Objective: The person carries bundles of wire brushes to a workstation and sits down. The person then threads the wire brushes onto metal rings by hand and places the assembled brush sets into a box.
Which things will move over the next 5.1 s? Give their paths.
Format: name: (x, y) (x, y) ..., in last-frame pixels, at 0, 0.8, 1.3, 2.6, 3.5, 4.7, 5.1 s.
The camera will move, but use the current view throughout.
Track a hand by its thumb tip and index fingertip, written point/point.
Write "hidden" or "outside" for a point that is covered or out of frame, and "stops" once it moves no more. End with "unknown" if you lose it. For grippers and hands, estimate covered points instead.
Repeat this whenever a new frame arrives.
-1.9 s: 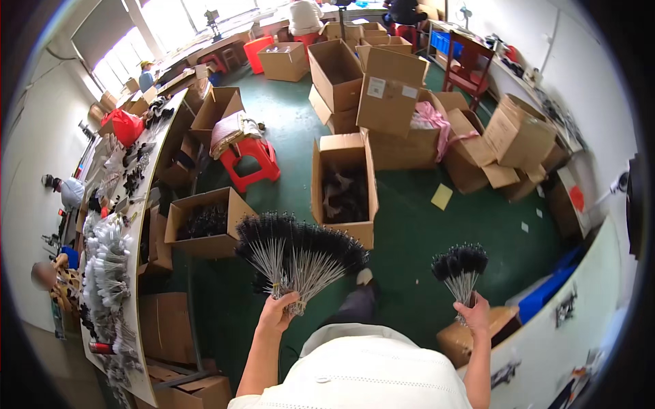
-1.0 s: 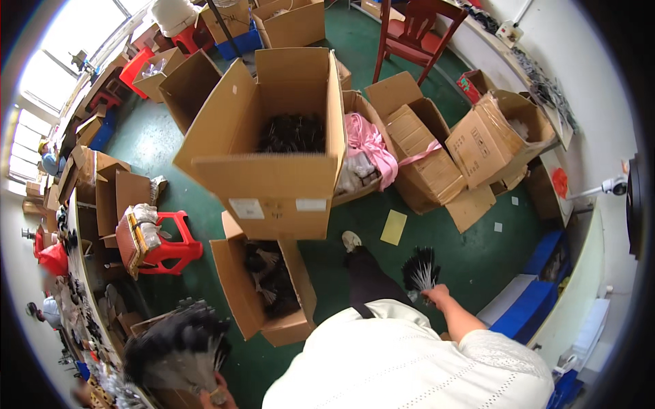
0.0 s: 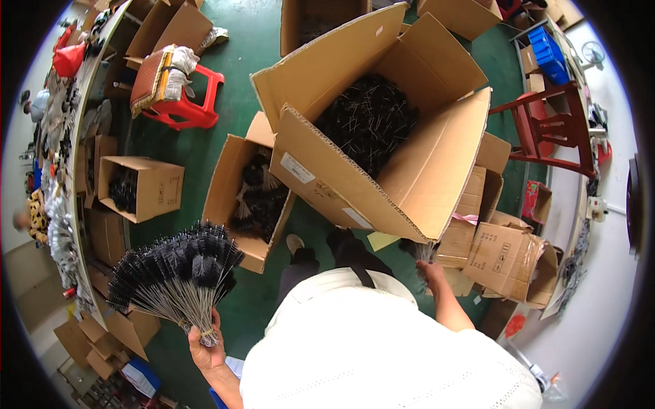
large bundle of black wire brushes: (179, 278) (78, 170) (411, 82) (365, 149) (367, 168) (335, 210) (373, 129)
small bundle of black wire brushes: (421, 252) (372, 242) (373, 250) (253, 200) (219, 238) (141, 224) (225, 292)
left hand: (195, 329)/(194, 307) (70, 328)/(57, 251) (374, 127)/(374, 103) (338, 238)/(326, 208) (293, 257)/(284, 226) (75, 219)/(100, 221) (233, 281)/(232, 286)
right hand: (417, 266)/(420, 269) (401, 290)/(413, 256) (394, 291)/(408, 262) (339, 252)/(357, 204) (314, 260)/(349, 220) (324, 276)/(329, 233) (409, 148)/(429, 124)

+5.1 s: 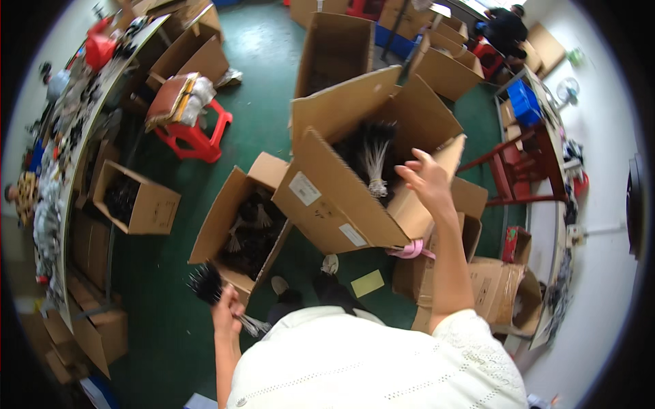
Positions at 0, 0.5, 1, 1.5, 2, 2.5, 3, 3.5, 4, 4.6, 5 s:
small bundle of black wire brushes: (220, 297) (195, 338) (174, 369) (135, 311) (101, 195) (96, 136) (74, 122) (74, 133) (71, 124) stops
red plastic stool with cushion: (189, 116) (189, 116) (189, 116) (189, 116) (189, 116) (189, 116) (189, 116) (189, 116) (188, 106) (186, 94) (185, 87)
left hand: (230, 286)/(228, 292) (204, 336)/(211, 340) (179, 366)/(185, 369) (147, 313)/(152, 319) (108, 200)/(110, 206) (101, 140)/(102, 142) (79, 115)/(79, 116) (78, 134)/(74, 139) (84, 19)/(91, 19) (75, 37)/(82, 33) (92, 71)/(98, 69)
right hand: (399, 168)/(414, 154) (230, 297)/(234, 305) (207, 287)/(220, 302) (201, 249)/(202, 258) (215, 170)/(211, 185) (163, 114)/(162, 126) (125, 77)/(126, 85) (152, 51)/(149, 59) (164, 55)/(164, 61) (171, 71)/(170, 80) (162, 72)/(166, 79)

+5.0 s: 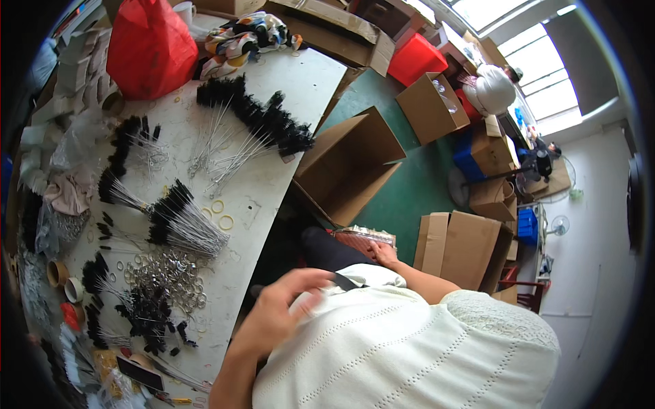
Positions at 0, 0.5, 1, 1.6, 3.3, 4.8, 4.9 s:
left hand: (321, 297)/(324, 278) (305, 281)/(306, 281) (298, 241)/(301, 241) (266, 235)/(269, 234) (268, 237)/(268, 236) (281, 286)/(274, 281) (277, 279)/(270, 274)
right hand: (370, 241)/(368, 249) (317, 225)/(322, 221) (326, 235)/(327, 228) (301, 240)/(296, 234) (292, 227)/(289, 233) (246, 252)/(254, 246) (245, 250)/(253, 244)

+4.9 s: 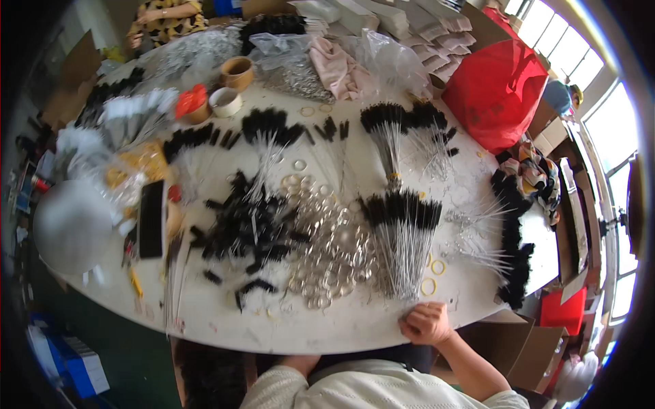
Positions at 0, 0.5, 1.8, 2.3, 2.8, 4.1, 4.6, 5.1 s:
small set of assorted black wire brushes: hidden hidden hidden hidden (360, 98) (473, 98) (394, 209) (393, 192)
left hand: (336, 349)/(335, 339) (331, 368)/(332, 355) (188, 149)/(182, 156) (190, 163)/(190, 165) (171, 254)/(170, 251) (170, 300)/(176, 297) (345, 114)/(350, 130) (367, 146)/(373, 163)
right hand: (402, 321)/(417, 327) (405, 305)/(416, 309) (268, 138)/(276, 139) (322, 106)/(323, 110) (348, 108)/(348, 117) (462, 99)/(460, 106) (384, 219)/(392, 214) (388, 212)/(394, 206)

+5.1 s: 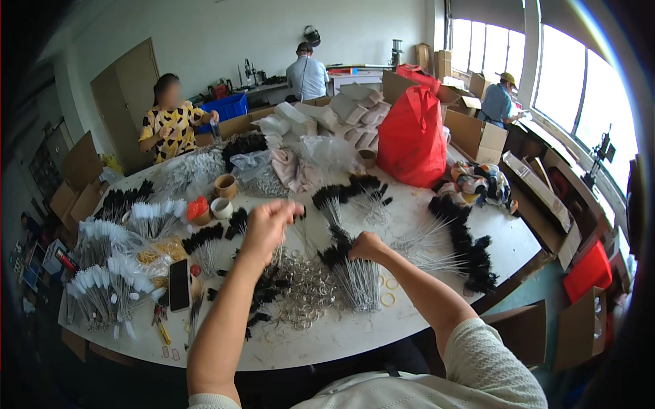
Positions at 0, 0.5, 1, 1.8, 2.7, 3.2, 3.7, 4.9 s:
small set of assorted black wire brushes: (350, 243) (362, 211) (343, 249) (346, 328) (376, 350) (369, 357) (410, 312) (324, 320)
left hand: (292, 206)/(300, 215) (317, 187)/(321, 193) (342, 277)/(344, 272) (350, 312)/(342, 301) (374, 358)/(370, 335) (367, 363)/(364, 348) (313, 318)/(310, 314) (314, 330)/(313, 309)
right hand: (349, 258)/(355, 254) (355, 214)/(348, 222) (343, 255)/(335, 260) (352, 295)/(340, 306) (383, 347)/(384, 350) (369, 357)/(369, 365) (381, 321)/(378, 321) (325, 317)/(318, 324)

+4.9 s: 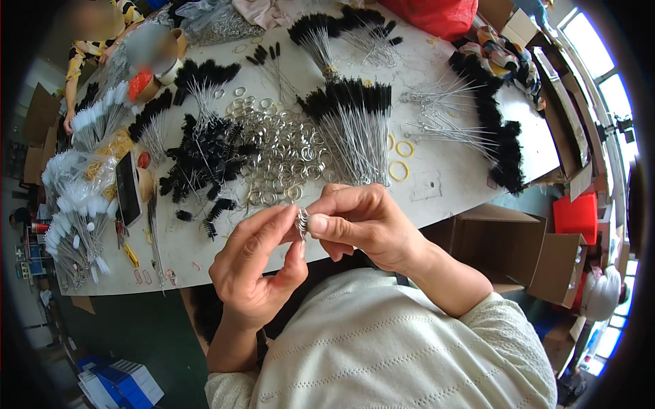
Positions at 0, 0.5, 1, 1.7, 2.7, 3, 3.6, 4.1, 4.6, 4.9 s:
small set of assorted black wire brushes: (312, 225) (301, 223) (309, 233) (275, 243) (240, 271) (194, 251) (227, 269) (229, 250) (226, 239) (264, 216)
metal ring: (301, 218) (284, 219) (296, 226) (200, 258) (198, 280) (173, 261) (189, 250) (197, 241) (224, 208) (213, 184)
thick black wire brush: hidden hidden hidden (467, 133) (260, 126) (176, 167) (275, 283) (349, 209) (391, 181) (397, 168)
left hand: (296, 239)/(290, 208) (279, 234)/(280, 203) (289, 231)/(294, 202) (190, 263)/(187, 239) (197, 287)/(189, 266) (177, 269)/(159, 246) (194, 258)/(161, 237) (203, 252)/(171, 229) (203, 202)/(214, 189) (197, 177)/(210, 171)
right hand: (313, 223)/(302, 230) (307, 222)/(306, 215) (315, 239)/(318, 231) (436, 125)/(435, 121) (217, 146)/(219, 145) (178, 163)/(142, 145) (253, 240)/(196, 240) (250, 231)/(197, 231) (284, 209)/(241, 204) (273, 179)/(233, 181)

